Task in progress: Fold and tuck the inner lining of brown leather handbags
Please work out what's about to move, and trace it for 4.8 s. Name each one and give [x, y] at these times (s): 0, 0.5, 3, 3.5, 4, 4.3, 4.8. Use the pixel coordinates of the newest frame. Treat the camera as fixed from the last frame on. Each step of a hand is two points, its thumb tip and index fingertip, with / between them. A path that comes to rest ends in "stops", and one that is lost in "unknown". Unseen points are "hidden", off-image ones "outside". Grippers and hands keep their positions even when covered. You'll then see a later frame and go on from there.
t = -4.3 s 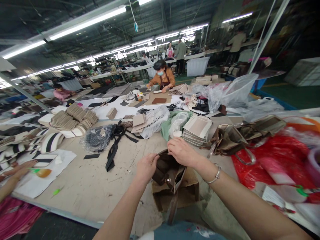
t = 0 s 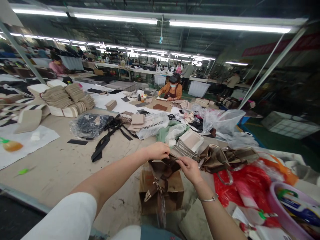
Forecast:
brown leather handbag: [164, 172] [165, 169] [169, 168] stops
left hand: [169, 157]/[166, 157] [171, 153]/[169, 153] [166, 153]/[166, 150] [167, 151]/[166, 152] [167, 148]/[165, 149] [167, 147]/[165, 148] [168, 149]/[167, 147]
right hand: [178, 160]/[176, 161] [180, 155]/[181, 161] [173, 152]/[173, 154] unknown

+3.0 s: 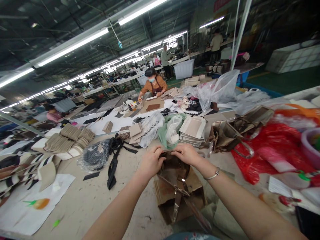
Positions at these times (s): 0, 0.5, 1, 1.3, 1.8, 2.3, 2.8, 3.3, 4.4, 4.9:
left hand: [164, 158]/[163, 155] [165, 155]/[165, 157] [164, 152]/[163, 154] [164, 151]/[163, 152] [164, 153]/[164, 151] [164, 162]/[158, 158] [161, 159]/[160, 156] [160, 160]/[159, 159] [158, 154]/[158, 156] [158, 154]/[157, 155]

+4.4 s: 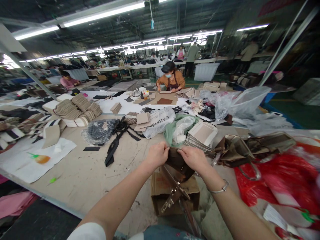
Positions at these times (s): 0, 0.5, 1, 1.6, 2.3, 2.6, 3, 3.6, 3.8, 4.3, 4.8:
brown leather handbag: [177, 168] [177, 169] [177, 172] [177, 173] [171, 176] [175, 178] [174, 176] [174, 175] [173, 175] [174, 174] [176, 174]
left hand: [167, 148]/[166, 150] [167, 149]/[165, 149] [167, 148]/[165, 147] [166, 148]/[165, 147] [154, 155]/[162, 145] [169, 160]/[169, 148] [168, 156]/[166, 157] [164, 155]/[165, 158] [164, 155]/[164, 157] [165, 153]/[165, 155] [166, 153]/[166, 155]
right hand: [179, 150]/[183, 155] [174, 155]/[174, 149] [173, 150]/[176, 153] [169, 153]/[171, 152] [173, 155]/[179, 160] [177, 155]/[182, 160] [175, 155]/[181, 161] [172, 155]/[172, 149] [171, 153]/[169, 151] [171, 151]/[172, 153] [171, 152]/[172, 152]

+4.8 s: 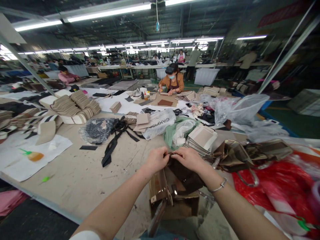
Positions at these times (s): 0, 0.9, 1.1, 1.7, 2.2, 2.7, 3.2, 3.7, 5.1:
brown leather handbag: [177, 178] [175, 179] [174, 180] [174, 178] [175, 179] [171, 183] [169, 183] [171, 181] [174, 178]
left hand: [167, 155]/[167, 158] [169, 159]/[168, 153] [169, 164]/[166, 146] [164, 160]/[164, 160] [164, 158]/[163, 160] [165, 159]/[164, 162] [164, 160]/[165, 162] [167, 158]/[171, 156] [168, 156]/[171, 155]
right hand: [173, 155]/[173, 155] [173, 157]/[173, 158] [174, 157]/[173, 158] [174, 155]/[173, 157] [175, 162]/[173, 148] [168, 160]/[168, 159] [169, 159]/[168, 162] [171, 156]/[170, 158] [173, 155]/[170, 154]

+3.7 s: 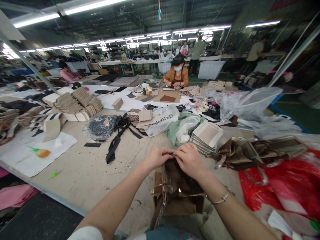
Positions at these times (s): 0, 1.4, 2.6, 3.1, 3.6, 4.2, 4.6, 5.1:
right hand: [176, 154]/[175, 157] [178, 153]/[175, 152] stops

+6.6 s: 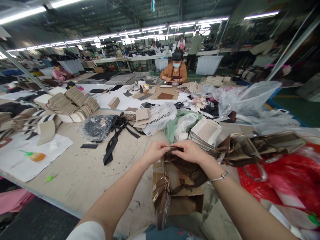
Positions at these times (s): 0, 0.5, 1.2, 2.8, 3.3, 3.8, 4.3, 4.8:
brown leather handbag: [178, 174] [177, 176] [176, 180] [172, 181] [170, 179] [171, 180] [172, 180] [174, 179]
left hand: [169, 149]/[169, 152] [169, 153]/[169, 155] [165, 151]/[165, 151] [168, 154]/[169, 155] [163, 155]/[164, 151] [161, 151]/[164, 152] [160, 151]/[163, 150] [159, 147]/[158, 147]
right hand: [173, 152]/[169, 148] [173, 149]/[170, 151] [171, 151]/[169, 151] [168, 156]/[171, 157] [168, 152]/[170, 154] stops

